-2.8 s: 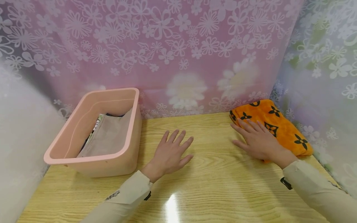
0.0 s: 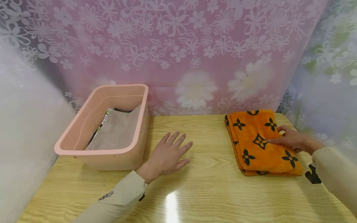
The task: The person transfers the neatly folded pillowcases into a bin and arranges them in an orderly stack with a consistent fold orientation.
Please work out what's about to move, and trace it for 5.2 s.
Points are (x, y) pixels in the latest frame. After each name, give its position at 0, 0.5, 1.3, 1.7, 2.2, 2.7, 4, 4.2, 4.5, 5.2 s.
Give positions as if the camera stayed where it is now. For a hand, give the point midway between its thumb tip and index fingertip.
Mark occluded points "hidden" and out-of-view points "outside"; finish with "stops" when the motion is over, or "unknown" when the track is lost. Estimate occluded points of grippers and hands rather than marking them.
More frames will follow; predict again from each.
folded orange pillowcase with black flower pattern: (260, 142) (237, 147) (206, 156) (205, 156) (205, 156) (206, 156) (206, 157) (206, 157) (205, 157) (208, 144)
right hand: (274, 135) (252, 141) (222, 148) (227, 145) (229, 144) (227, 146) (227, 145) (227, 146) (227, 146) (234, 131)

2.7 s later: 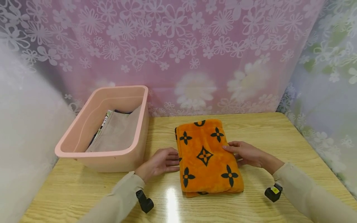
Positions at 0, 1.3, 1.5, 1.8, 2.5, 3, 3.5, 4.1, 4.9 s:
folded orange pillowcase with black flower pattern: (206, 156) (206, 157) (206, 157) (205, 157) (208, 144) (197, 119) (166, 104) (129, 103) (106, 114)
left hand: (183, 153) (192, 151) (191, 152) (191, 150) (192, 133) (179, 108) (151, 92) (117, 90) (96, 103)
right hand: (227, 146) (227, 145) (227, 146) (227, 146) (234, 131) (231, 111) (203, 94) (162, 94) (137, 102)

